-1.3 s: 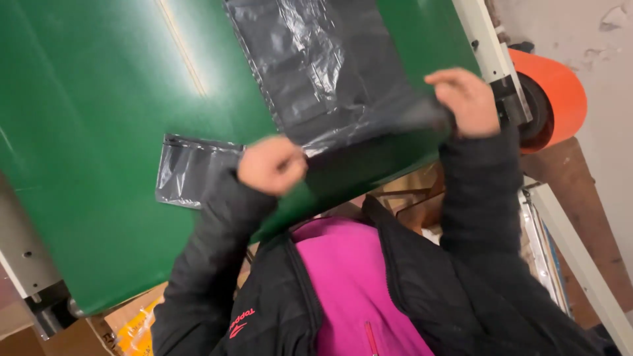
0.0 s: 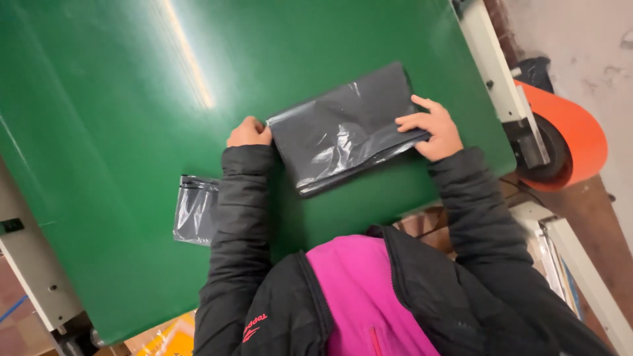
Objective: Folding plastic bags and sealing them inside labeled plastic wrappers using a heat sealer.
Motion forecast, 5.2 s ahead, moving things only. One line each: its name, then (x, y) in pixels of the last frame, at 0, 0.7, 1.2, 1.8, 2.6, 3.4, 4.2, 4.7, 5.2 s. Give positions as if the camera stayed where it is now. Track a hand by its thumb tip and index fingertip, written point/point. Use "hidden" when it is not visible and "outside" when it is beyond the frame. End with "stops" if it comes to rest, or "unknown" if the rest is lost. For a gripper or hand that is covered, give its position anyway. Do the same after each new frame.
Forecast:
black plastic bag bundle: (346, 129) (340, 137) (380, 159) (395, 161) (353, 135) (388, 198) (383, 192) (345, 219) (341, 218)
yellow labeled plastic wrapper: (173, 340) (173, 340) (173, 340) (173, 340) outside (264, 153) (284, 128) (298, 144) (308, 159)
left hand: (265, 127)/(262, 129) (343, 178)/(307, 139) (364, 175)/(361, 178) (375, 136)/(367, 128) (209, 352)/outside (308, 171)/(310, 164) (329, 155)/(323, 152) (338, 204)/(330, 179) (305, 221)/(300, 218)
right hand: (418, 137)/(405, 124) (358, 121)/(374, 77) (384, 213)/(365, 200) (432, 153)/(458, 124) (377, 131)/(373, 125) (414, 192)/(406, 175) (410, 189)/(401, 170) (354, 199)/(356, 185) (364, 181)/(372, 189)

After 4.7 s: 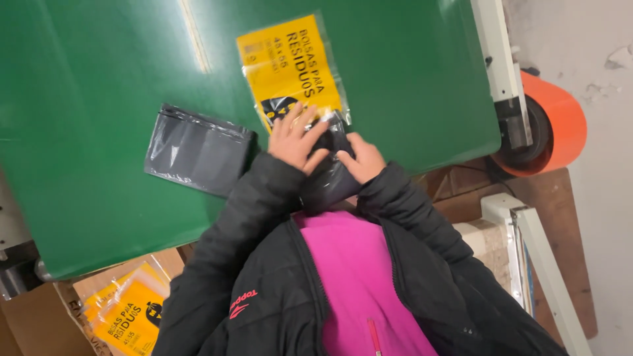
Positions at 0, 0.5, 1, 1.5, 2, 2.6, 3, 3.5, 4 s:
black plastic bag bundle: (199, 150) (199, 150) (194, 154) (219, 140) (264, 110) (273, 148) (304, 171) (256, 185) (245, 183)
yellow labeled plastic wrapper: (292, 77) (298, 104) (308, 77) (291, 84) stops
yellow labeled plastic wrapper: (136, 316) (136, 316) (136, 316) (136, 316) (140, 318) (19, 291) (176, 109) (152, 114) (157, 122)
left hand: (323, 150)/(319, 119) (287, 168)/(282, 164) (191, 123)/(173, 121) (119, 216)/(103, 215) (169, 293)/(168, 297) (88, 251)/(88, 251) (217, 148)/(209, 138) (222, 158)/(211, 132) (173, 180)/(164, 180)
right hand: (340, 151)/(343, 139) (352, 136)/(359, 146) (375, 78)/(381, 89) (201, 136)/(211, 117) (246, 118)/(262, 109) (259, 150)/(256, 139) (301, 170)/(292, 148) (245, 173)/(247, 155) (223, 135)/(230, 137)

